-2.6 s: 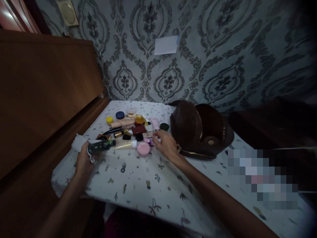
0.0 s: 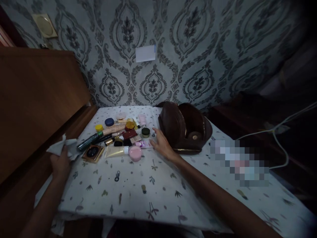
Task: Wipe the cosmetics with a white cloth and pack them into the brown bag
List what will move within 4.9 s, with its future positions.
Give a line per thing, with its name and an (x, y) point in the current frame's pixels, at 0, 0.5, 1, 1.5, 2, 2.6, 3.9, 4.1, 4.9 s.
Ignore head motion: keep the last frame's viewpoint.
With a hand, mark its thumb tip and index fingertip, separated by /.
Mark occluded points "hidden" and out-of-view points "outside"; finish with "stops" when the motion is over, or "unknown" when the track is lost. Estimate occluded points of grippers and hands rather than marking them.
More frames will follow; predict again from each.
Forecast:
white cloth: (64, 147) (65, 151) (110, 173) (113, 168) (114, 170) (116, 171) (128, 169) (122, 172) (107, 184)
round pink and white powder jar: (121, 116) (121, 116) (121, 116) (121, 116) (121, 116) (125, 115) (136, 171) (132, 179) (113, 184)
left hand: (69, 145)/(68, 145) (63, 143)/(63, 141) (114, 168)/(113, 171) (119, 166)/(114, 176) (117, 170)/(122, 170) (116, 171)/(123, 170) (132, 169)/(135, 157) (126, 170)/(126, 159) (110, 173)/(112, 168)
right hand: (149, 140)/(150, 128) (148, 148)/(142, 143) (122, 140)/(118, 136) (124, 139)/(119, 136) (132, 126)/(128, 126) (123, 114)/(124, 110) (124, 182)/(128, 154) (124, 196)/(128, 161) (132, 156)/(130, 146)

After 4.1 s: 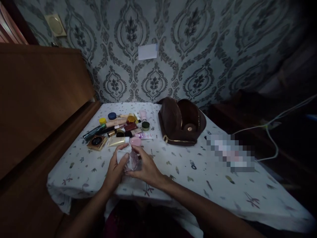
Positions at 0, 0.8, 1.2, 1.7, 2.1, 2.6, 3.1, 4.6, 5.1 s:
white cloth: (124, 155) (110, 165) (113, 160) (112, 160) stops
round pink and white powder jar: (132, 161) (116, 166) (118, 169) (118, 171) stops
cream tube with white cap: (118, 141) (118, 141) (118, 141) (108, 136) (105, 139) (105, 139) (105, 139) (105, 139) (111, 137)
small gold and black bottle: (111, 133) (111, 133) (111, 133) (113, 129) (113, 126) (114, 122) (123, 123) (125, 134) (125, 134)
left hand: (127, 152)/(127, 145) (113, 156)/(115, 154) (115, 159)/(115, 153) (115, 160)/(118, 154) (114, 161)/(117, 156) stops
right hand: (125, 174)/(129, 146) (133, 145)/(131, 137) (123, 144)/(123, 140) (112, 142)/(114, 137) (113, 134)/(114, 132) (115, 124)/(116, 121) (125, 123)/(124, 121) (114, 130)/(116, 130) (110, 143)/(112, 138)

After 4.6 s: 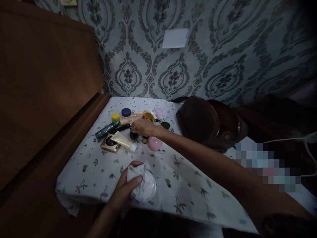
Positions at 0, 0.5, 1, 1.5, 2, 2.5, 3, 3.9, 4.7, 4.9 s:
white cloth: (136, 173) (137, 173) (130, 164) (143, 170) (153, 165) (169, 160) (171, 161) (171, 159) (178, 162) (173, 158)
round pink and white powder jar: (145, 186) (145, 187) (137, 173) (153, 165) (162, 172) (173, 167) (179, 162) (180, 161) (184, 159) (184, 158)
left hand: (140, 176)/(139, 164) (141, 176)/(141, 163) (132, 162)/(130, 156) (140, 160)/(144, 150) (155, 159)/(153, 156) (171, 149)/(168, 157) (185, 171)/(171, 146) (174, 155)/(173, 151) (184, 169)/(186, 158) (178, 163)/(178, 151)
right hand: (133, 131)/(133, 130) (129, 146)/(129, 139) (148, 149)/(140, 153) (149, 179)/(150, 153) (169, 170)/(153, 152) (181, 164)/(170, 154) (183, 161)/(172, 152) (175, 174)/(176, 150) (183, 170)/(175, 148) (187, 171)/(178, 146)

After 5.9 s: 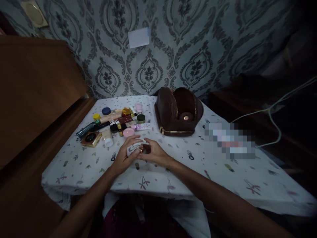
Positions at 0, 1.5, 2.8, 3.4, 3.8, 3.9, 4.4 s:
white cloth: (133, 148) (134, 147) (133, 149) (144, 143) (137, 146) (136, 146) (130, 147)
round pink and white powder jar: (144, 148) (142, 146) (142, 138) (147, 146) (143, 149) (142, 149) (135, 154)
left hand: (139, 150)/(143, 142) (131, 140)/(141, 134) (133, 142)/(134, 134) (138, 154)/(144, 141) (138, 144)/(143, 140) (137, 143)/(141, 141) (130, 139)/(133, 144)
right hand: (135, 158)/(137, 146) (137, 153)/(139, 137) (145, 140)/(143, 134) (138, 157)/(138, 139) (136, 161)/(137, 139) (135, 162)/(137, 138) (135, 169)/(134, 137)

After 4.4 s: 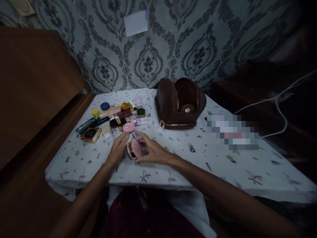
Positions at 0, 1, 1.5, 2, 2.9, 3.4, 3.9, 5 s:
white cloth: (130, 142) (131, 139) (129, 144) (130, 143) (129, 142) (134, 145) (131, 147) (136, 141)
round pink and white powder jar: (136, 149) (140, 143) (140, 143) (140, 146) (140, 145) (142, 139) (140, 139) (142, 140)
left hand: (130, 134)/(133, 138) (135, 148)/(133, 134) (135, 148)/(132, 136) (138, 149)/(135, 136) (133, 144)/(134, 138) (132, 160)/(138, 147) (120, 166)/(135, 155) (131, 143)/(141, 138)
right hand: (136, 163)/(134, 131) (136, 154)/(137, 130) (137, 152)/(138, 133) (136, 156)/(134, 135) (134, 156)/(134, 137) (136, 148)/(138, 135) (138, 145)/(138, 132) (137, 149)/(138, 132)

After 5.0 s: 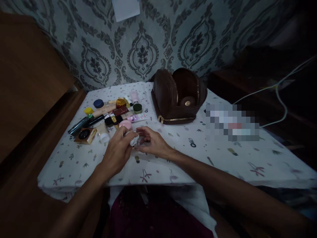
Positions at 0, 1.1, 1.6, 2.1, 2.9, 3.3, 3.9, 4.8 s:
white cloth: (134, 140) (124, 139) (132, 144) (129, 140) (135, 137) (152, 139) (145, 146) (143, 135)
round pink and white powder jar: (140, 139) (134, 143) (141, 136) (142, 134) (142, 146) (140, 132) (146, 130) (147, 145)
left hand: (128, 143)/(139, 137) (130, 136)/(129, 136) (124, 153)/(136, 147) (127, 150)/(133, 143) (134, 139)/(142, 133) (139, 156)/(156, 155) (133, 158)/(146, 154) (138, 140)/(146, 135)
right hand: (135, 149)/(135, 130) (136, 157)/(134, 135) (139, 147)/(140, 131) (147, 136)/(142, 128) (143, 152)/(139, 137) (148, 137)/(142, 129) (153, 128)/(145, 127) (150, 146)/(143, 130)

